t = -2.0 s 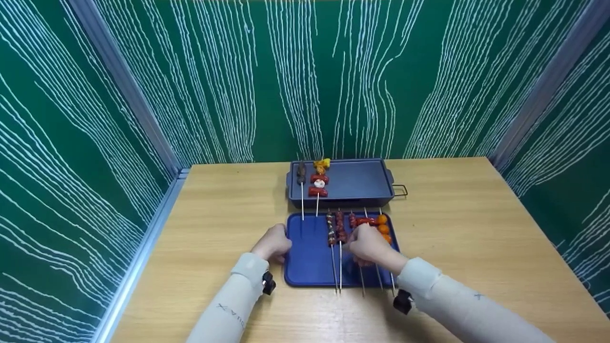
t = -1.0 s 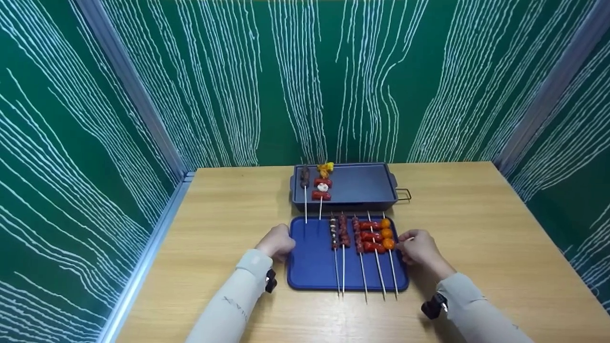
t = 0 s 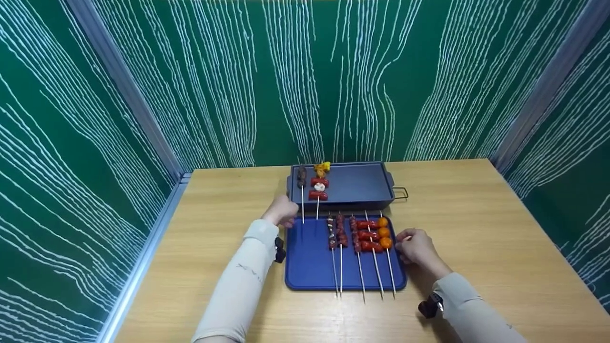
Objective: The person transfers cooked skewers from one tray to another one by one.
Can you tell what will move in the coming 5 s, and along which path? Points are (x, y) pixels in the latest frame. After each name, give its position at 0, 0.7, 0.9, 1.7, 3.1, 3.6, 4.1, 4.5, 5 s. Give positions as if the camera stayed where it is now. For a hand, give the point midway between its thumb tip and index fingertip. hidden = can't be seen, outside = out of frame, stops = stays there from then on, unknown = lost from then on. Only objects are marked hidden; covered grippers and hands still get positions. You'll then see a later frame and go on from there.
dark brown meat skewer: (302, 183) (302, 183) (302, 183) (303, 172) (299, 194) (301, 209) (301, 224) (308, 235) (318, 238)
left hand: (306, 207) (318, 209) (320, 208) (320, 198) (317, 229) (319, 245) (318, 264) (325, 273) (335, 274)

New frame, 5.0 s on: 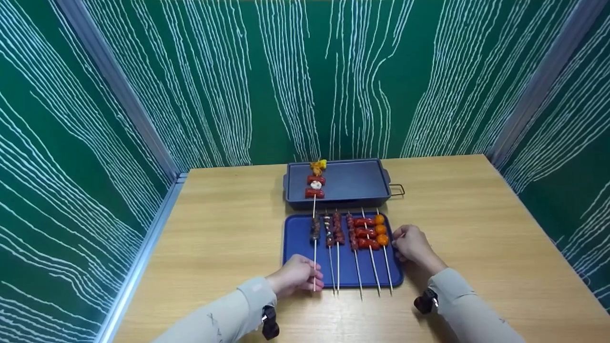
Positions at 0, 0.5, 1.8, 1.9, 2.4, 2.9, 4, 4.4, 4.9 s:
left hand: (333, 271) (336, 272) (326, 254) (327, 248) (327, 227) (328, 220) (330, 208) (334, 205) (333, 203)

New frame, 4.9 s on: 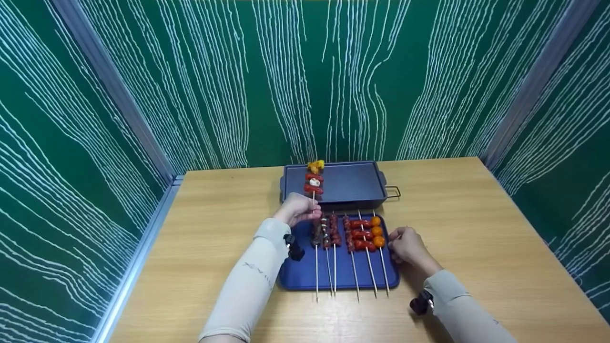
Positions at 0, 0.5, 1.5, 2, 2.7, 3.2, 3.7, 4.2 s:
mixed skewer with sausages, mushroom and yellow pieces: (315, 183) (311, 182) (301, 192) (297, 206) (294, 230) (296, 247) stops
left hand: (330, 205) (326, 205) (317, 219) (314, 236) (309, 262) (312, 280) (314, 283) (315, 277)

